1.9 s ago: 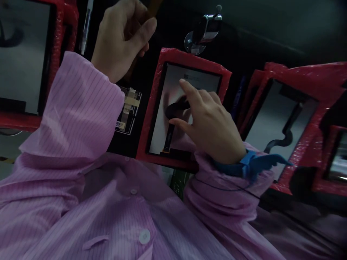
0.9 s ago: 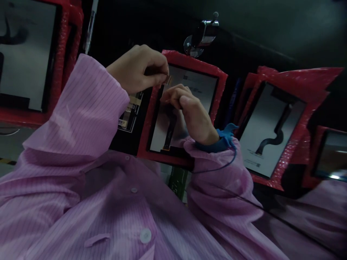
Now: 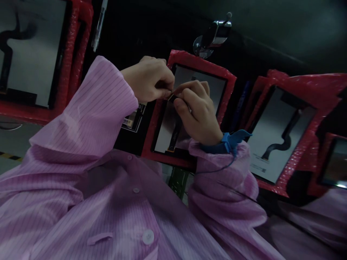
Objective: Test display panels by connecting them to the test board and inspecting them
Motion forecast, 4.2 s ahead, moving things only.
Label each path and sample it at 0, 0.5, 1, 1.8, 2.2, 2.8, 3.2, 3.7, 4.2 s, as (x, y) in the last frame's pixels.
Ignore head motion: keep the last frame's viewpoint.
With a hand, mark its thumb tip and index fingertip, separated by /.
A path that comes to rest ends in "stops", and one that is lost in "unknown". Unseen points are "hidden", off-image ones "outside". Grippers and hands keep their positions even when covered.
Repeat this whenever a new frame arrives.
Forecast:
orange flex test cable: (169, 95) (171, 96) hidden hidden hidden hidden (123, 71) stops
left hand: (248, 98)/(242, 103) (248, 97)/(243, 103) (250, 97)/(243, 102) (254, 96)/(245, 101) (254, 97)/(247, 101) (253, 98)/(248, 97) (217, 92)/(223, 90) (222, 129)/(218, 113) (217, 127)/(218, 114)
right hand: (254, 102)/(254, 111) (255, 101)/(253, 109) (254, 102)/(251, 111) (254, 102)/(252, 110) (254, 101)/(252, 109) (254, 102)/(252, 109) (292, 81)/(264, 94) (319, 133)/(305, 126) (287, 149)/(287, 139)

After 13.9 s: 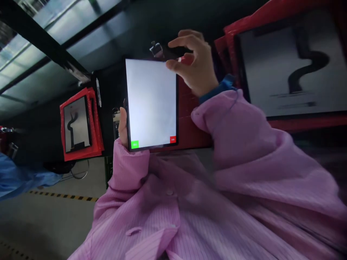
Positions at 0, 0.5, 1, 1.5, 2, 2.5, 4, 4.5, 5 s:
display panel with black ribbon cable: (152, 103) (139, 105) (164, 127) (168, 127) (153, 140) (174, 125) (171, 112) stops
orange flex test cable: hidden (116, 127) (116, 127) (116, 127) (116, 127) (116, 127) (131, 100) (141, 114) (145, 118)
left hand: (202, 108)/(227, 104) (258, 98)/(259, 82) (218, 133)/(219, 126) (222, 135)/(219, 126) (221, 136)/(218, 126) (231, 143)/(230, 133) (217, 101)/(216, 100) (218, 111)/(219, 111) (220, 108)/(220, 113)
right hand: (245, 70)/(247, 53) (262, 47)/(250, 25) (265, 65)/(242, 65) (269, 64)/(242, 61) (262, 69)/(245, 59) (305, 87)/(306, 50) (227, 101)/(222, 102) (223, 103)/(226, 108) (227, 108)/(226, 110)

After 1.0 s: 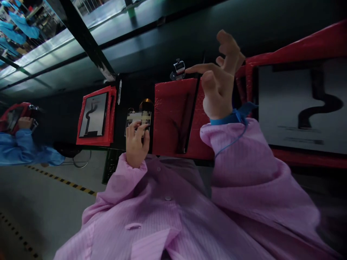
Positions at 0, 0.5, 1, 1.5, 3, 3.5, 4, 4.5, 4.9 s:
display panel with black ribbon cable: (191, 112) (193, 113) (179, 121) (197, 113) (193, 104) stops
orange flex test cable: (146, 103) (146, 103) (146, 103) (146, 103) (163, 88) (167, 100) (169, 105) (169, 96) (168, 89)
left hand: (228, 131)/(230, 126) (230, 135)/(229, 127) (229, 136)/(228, 127) (236, 144)/(238, 135) (234, 104)/(233, 103) (232, 112)/(233, 113) (234, 110)/(233, 115) (234, 109)/(233, 114) (228, 98)/(230, 101)
right hand: (283, 81)/(264, 77) (287, 80)/(265, 74) (280, 83)/(268, 72) (317, 107)/(325, 75) (242, 105)/(238, 106) (239, 106)/(240, 112) (240, 112)/(240, 113) (237, 112)/(240, 113) (240, 104)/(241, 109)

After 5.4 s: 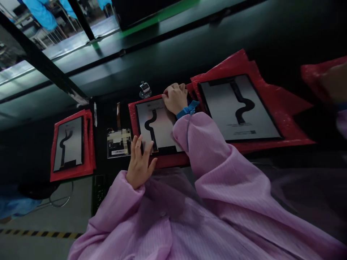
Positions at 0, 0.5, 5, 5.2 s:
display panel with black ribbon cable: (162, 126) (161, 146) (208, 109) (208, 109)
red bubble-wrap sleeve: (162, 129) (160, 151) (211, 111) (211, 111)
display panel with black ribbon cable: (68, 144) (68, 144) (166, 127) (166, 123)
red bubble-wrap sleeve: (69, 146) (69, 146) (166, 135) (166, 129)
left hand: (236, 158)/(233, 143) (231, 154)/(209, 140) (199, 112)/(204, 110) (199, 112)/(198, 106)
right hand: (242, 99)/(243, 99) (257, 79)/(257, 86) (275, 147)/(275, 138) (265, 148)/(264, 141)

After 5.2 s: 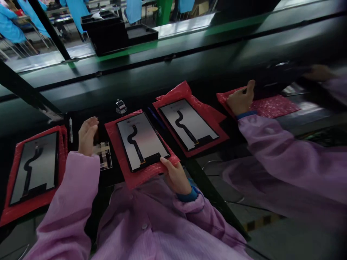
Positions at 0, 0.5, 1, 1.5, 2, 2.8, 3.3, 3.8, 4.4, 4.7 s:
display panel with black ribbon cable: (142, 140) (152, 114) (149, 111) (157, 162) stops
red bubble-wrap sleeve: (141, 147) (150, 118) (147, 116) (155, 169) stops
orange flex test cable: (119, 101) (119, 101) (119, 101) (60, 138) (90, 155) (138, 133) (158, 112) (151, 120) (142, 133) (141, 136)
left hand: (180, 127)/(178, 122) (185, 131)/(178, 119) (177, 126)/(159, 115) (170, 121)/(177, 125) (180, 127)/(186, 132) (183, 127)/(187, 128) (180, 128)/(182, 130) unknown
right hand: (240, 155)/(239, 150) (238, 148)/(238, 142) (249, 146)/(248, 142) (257, 150)/(250, 141) (208, 120)/(217, 125) (214, 150)/(208, 129) (208, 130)/(203, 119) (197, 128)/(193, 130) (200, 144)/(204, 147) (204, 140)/(206, 145)

